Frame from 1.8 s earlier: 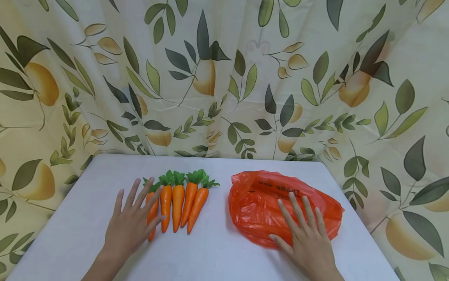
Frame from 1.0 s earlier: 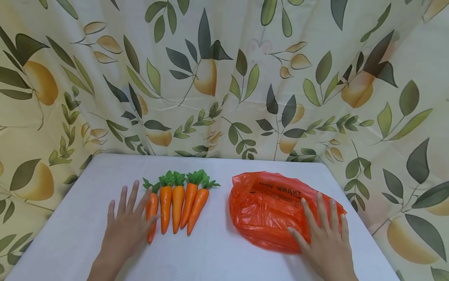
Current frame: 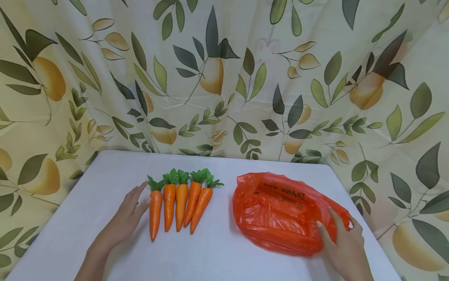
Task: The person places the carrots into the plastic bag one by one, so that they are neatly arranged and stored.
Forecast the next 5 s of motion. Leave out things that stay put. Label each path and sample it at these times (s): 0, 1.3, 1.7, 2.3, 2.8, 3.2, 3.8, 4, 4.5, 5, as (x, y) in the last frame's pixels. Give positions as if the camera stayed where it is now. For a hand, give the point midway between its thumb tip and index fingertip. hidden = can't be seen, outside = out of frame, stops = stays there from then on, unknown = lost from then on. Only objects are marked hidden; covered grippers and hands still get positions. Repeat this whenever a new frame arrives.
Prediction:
red plastic bag: (288, 212) (277, 210) (273, 210) stops
orange carrot with green leaves: (156, 209) (156, 209) (157, 207) (152, 202) (162, 196) (168, 193) (187, 187) (190, 186) (206, 185) (221, 188)
left hand: (158, 190) (170, 200) (170, 203) (166, 197) (175, 191) (182, 185) (200, 181) (203, 180) (218, 181) (233, 182)
right hand: (332, 215) (328, 208) (320, 214) stops

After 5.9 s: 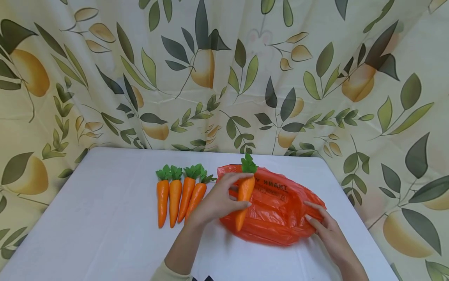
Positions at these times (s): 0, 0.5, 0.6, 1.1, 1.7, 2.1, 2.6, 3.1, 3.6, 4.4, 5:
orange carrot with green leaves: (245, 194) (258, 201) (260, 202) (270, 203) (281, 202) (284, 198) (282, 198) (284, 209) stops
left hand: (260, 189) (273, 198) (274, 199) (285, 201) (295, 199) (298, 193) (296, 194) (299, 208) (294, 211) stops
right hand: (312, 207) (311, 207) (312, 207) (312, 208) (309, 209) (306, 214) stops

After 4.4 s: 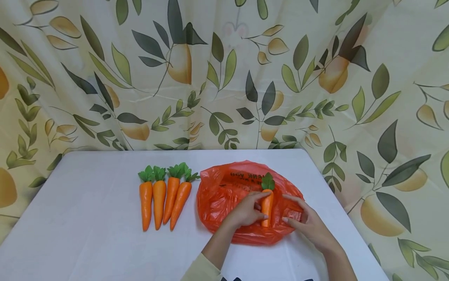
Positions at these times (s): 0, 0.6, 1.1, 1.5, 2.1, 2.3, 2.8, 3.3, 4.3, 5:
left hand: (278, 205) (276, 205) (277, 204) (272, 199) (256, 194) (255, 194) (239, 191) (203, 180) (153, 181) (157, 188)

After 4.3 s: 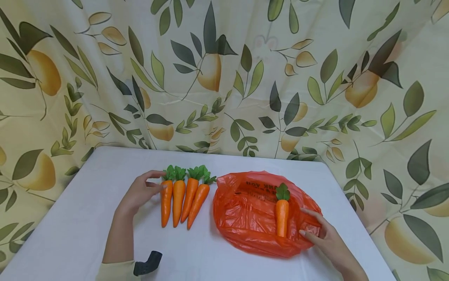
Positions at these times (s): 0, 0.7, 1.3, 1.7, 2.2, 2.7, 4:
orange carrot with green leaves: (166, 197) (166, 197) (167, 196) (165, 193) (166, 191) (169, 185) (219, 182)
left hand: (175, 180) (177, 187) (180, 188) (178, 185) (177, 181) (181, 176) (231, 174)

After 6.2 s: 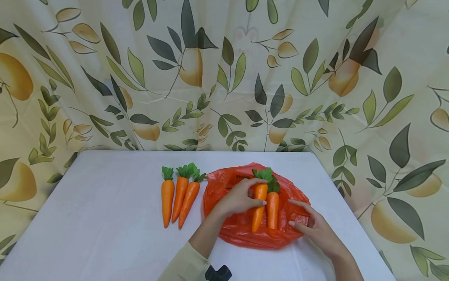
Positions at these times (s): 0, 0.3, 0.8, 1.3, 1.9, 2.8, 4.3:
left hand: (274, 193) (274, 193) (275, 188) (275, 198) (275, 198) (273, 197) (259, 188)

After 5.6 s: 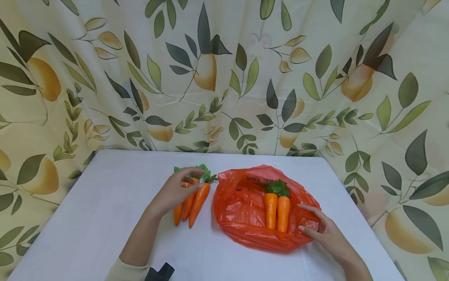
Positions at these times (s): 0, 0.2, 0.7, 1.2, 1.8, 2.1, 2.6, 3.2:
orange carrot with green leaves: (177, 209) (177, 209) (177, 209) (177, 209) (178, 196) (178, 196) (174, 194) (178, 191)
left hand: (211, 180) (203, 181) (191, 184) (190, 187) (191, 191) (191, 192) (187, 188) (189, 183)

